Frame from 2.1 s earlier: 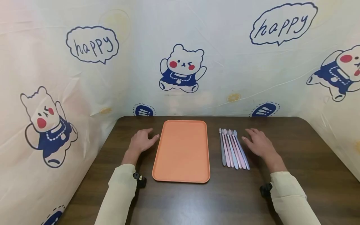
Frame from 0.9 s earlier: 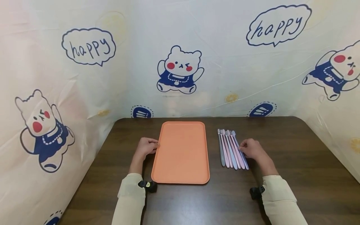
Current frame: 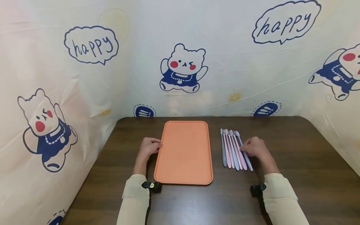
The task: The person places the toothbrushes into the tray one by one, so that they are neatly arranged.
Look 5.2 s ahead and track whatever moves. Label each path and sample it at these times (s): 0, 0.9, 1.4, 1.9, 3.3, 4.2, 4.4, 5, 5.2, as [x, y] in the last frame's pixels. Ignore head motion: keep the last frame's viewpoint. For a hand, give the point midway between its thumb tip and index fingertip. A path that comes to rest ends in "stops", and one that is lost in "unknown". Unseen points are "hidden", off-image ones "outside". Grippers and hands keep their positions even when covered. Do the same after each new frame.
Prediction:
lavender toothbrush: [245, 151] [244, 149] [241, 146] [236, 146] [224, 145] [216, 145] [213, 145] [207, 145] [206, 145]
right hand: [238, 150] [239, 148] [236, 145] [231, 145] [219, 144] [210, 144] [207, 143] [202, 143] [201, 143]

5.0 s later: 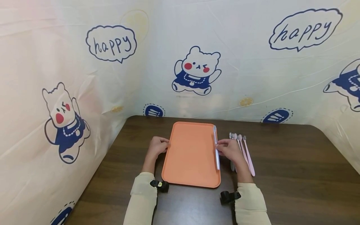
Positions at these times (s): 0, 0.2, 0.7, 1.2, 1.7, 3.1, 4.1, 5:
lavender toothbrush: [217, 148] [215, 148] [210, 147] [203, 148] [197, 149] [181, 149] stops
right hand: [211, 146] [210, 145] [204, 144] [198, 146] [192, 146] [175, 147] [178, 146] [193, 146]

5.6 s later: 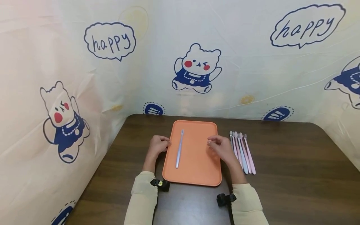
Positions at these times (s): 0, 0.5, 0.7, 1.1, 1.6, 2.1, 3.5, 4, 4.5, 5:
pink toothbrush with dark bristles: [249, 154] [249, 154] [249, 154] [249, 154] [249, 154] [250, 153] [251, 153] [250, 150] [242, 146] [235, 144]
right hand: [204, 141] [216, 140] [224, 139] [233, 141] [245, 148] [247, 154] [246, 155] [245, 151] [238, 148] [231, 146]

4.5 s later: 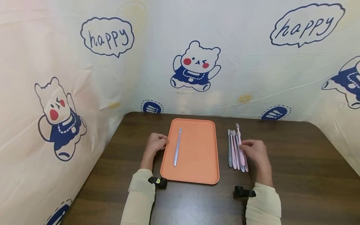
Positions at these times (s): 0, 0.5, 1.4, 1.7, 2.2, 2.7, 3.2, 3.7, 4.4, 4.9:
pink toothbrush with dark bristles: [240, 144] [234, 143] [224, 143] [218, 143] [213, 143] [208, 143] [201, 144] [194, 145] [188, 147] [187, 147]
right hand: [236, 146] [229, 144] [219, 143] [213, 143] [208, 143] [203, 143] [197, 143] [189, 145] [183, 147] [181, 148]

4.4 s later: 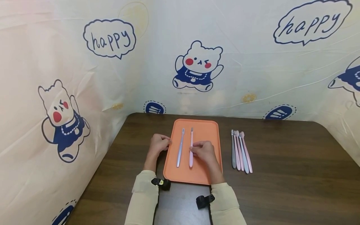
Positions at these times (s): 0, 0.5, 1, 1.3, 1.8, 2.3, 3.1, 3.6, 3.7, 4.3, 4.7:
right hand: [186, 147] [184, 148] [183, 149] [182, 149] [183, 149] [186, 147] [192, 145] [201, 142] [203, 142] [214, 142] [221, 144]

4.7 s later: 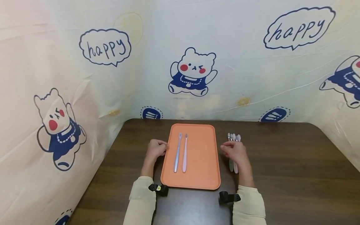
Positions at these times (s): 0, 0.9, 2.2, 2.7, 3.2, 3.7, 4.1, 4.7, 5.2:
right hand: [217, 147] [240, 151] [241, 158] [240, 158] [241, 158] [242, 157] [242, 157] [242, 153] [239, 152]

